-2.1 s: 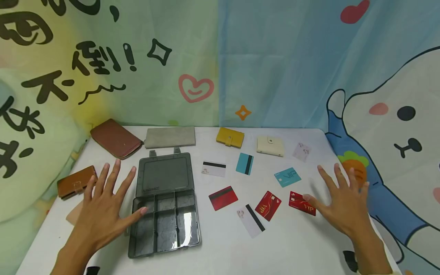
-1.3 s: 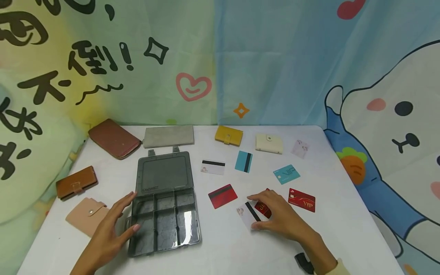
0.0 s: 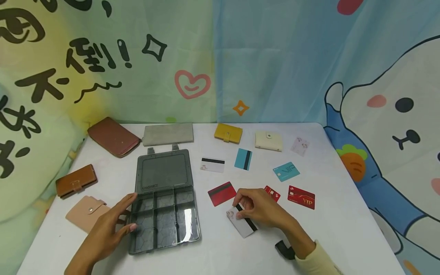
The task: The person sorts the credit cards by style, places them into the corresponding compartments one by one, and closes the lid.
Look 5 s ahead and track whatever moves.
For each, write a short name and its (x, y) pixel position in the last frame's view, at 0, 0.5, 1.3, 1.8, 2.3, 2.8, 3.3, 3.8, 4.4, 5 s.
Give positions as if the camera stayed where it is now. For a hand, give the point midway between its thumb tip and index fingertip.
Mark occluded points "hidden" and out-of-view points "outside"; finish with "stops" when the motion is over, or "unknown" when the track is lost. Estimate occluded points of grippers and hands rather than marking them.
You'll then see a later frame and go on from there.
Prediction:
white card with black stripe: (242, 220) (203, 216) (186, 223) (187, 224) (187, 224) (187, 224) (187, 224) (187, 224) hidden hidden
white card with black stripe: (212, 165) (212, 165) (212, 165) (212, 165) (210, 164) (209, 164) (209, 166) (194, 190) (185, 224) (186, 225)
right hand: (239, 209) (211, 201) (192, 208) (200, 190) (208, 163) (210, 162) (211, 155) (203, 176) (193, 209) (219, 173)

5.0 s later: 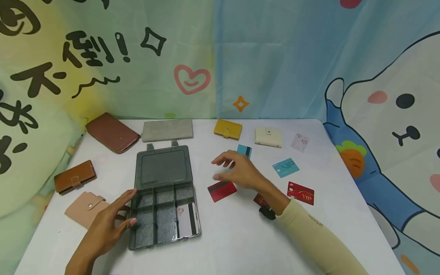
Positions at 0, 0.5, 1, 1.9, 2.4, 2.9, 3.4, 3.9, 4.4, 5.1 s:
pale pink floral card: (300, 142) (300, 142) (300, 141) (287, 140) (225, 169) (186, 209) (188, 221) stops
blue card with black stripe: (244, 151) (244, 151) (244, 151) (244, 151) (244, 151) (244, 151) (244, 151) (241, 154) (241, 156) (220, 166)
right hand: (219, 169) (270, 138) (299, 136) (293, 133) (236, 158) (195, 199) (208, 182) (245, 152) (250, 152) (229, 156)

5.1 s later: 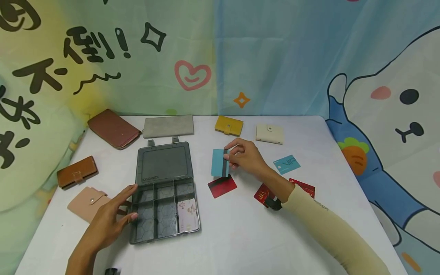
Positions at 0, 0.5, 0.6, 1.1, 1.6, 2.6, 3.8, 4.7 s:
blue card with black stripe: (220, 163) (179, 198) (174, 203) (166, 218) stops
red card with black stripe: (222, 186) (222, 186) (222, 186) (222, 186) (222, 186) (225, 198) (149, 220) (144, 225)
right hand: (230, 153) (191, 183) (185, 189) (176, 202) (204, 183) (223, 191) (158, 204) (238, 175)

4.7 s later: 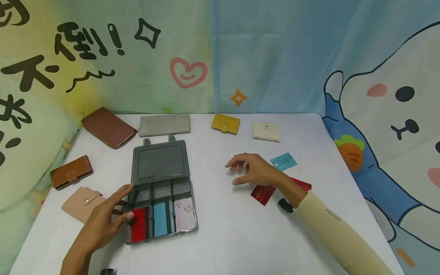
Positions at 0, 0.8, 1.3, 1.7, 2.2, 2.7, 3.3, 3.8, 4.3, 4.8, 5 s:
blue VIP card: (283, 162) (282, 162) (269, 167) (232, 175) (176, 204) (161, 219) stops
red VIP card: (263, 193) (263, 193) (263, 193) (263, 193) (263, 193) (263, 193) (263, 193) (262, 192) (244, 202) (187, 202) (166, 214)
right hand: (235, 174) (282, 162) (269, 158) (236, 162) (187, 189) (177, 199) (234, 192) (263, 192) (244, 192) (193, 190) (174, 200)

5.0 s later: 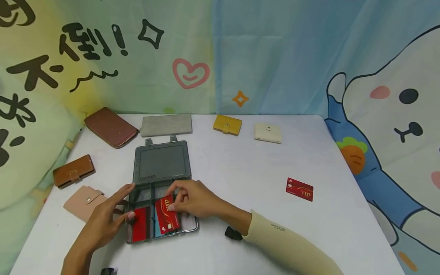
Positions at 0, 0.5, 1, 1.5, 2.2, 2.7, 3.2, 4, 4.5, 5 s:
red VIP card: (167, 214) (147, 221) (141, 223) (140, 224) (140, 224) (140, 224) (140, 224) (140, 224) hidden hidden
red VIP card: (300, 189) (300, 189) (300, 189) (300, 189) (298, 187) (293, 195) (249, 200) (150, 220) (143, 221) (143, 221)
right hand: (175, 200) (153, 204) (163, 208) (227, 191) (296, 185) (292, 190) (251, 188) (164, 204) (161, 190) (192, 155)

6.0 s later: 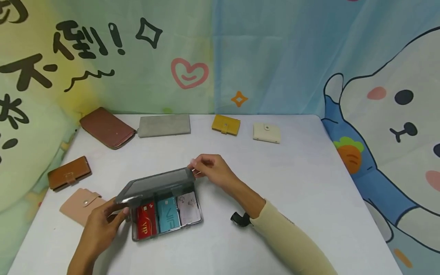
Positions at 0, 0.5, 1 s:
left hand: (139, 197) (151, 200) unknown
right hand: (198, 165) (188, 211) unknown

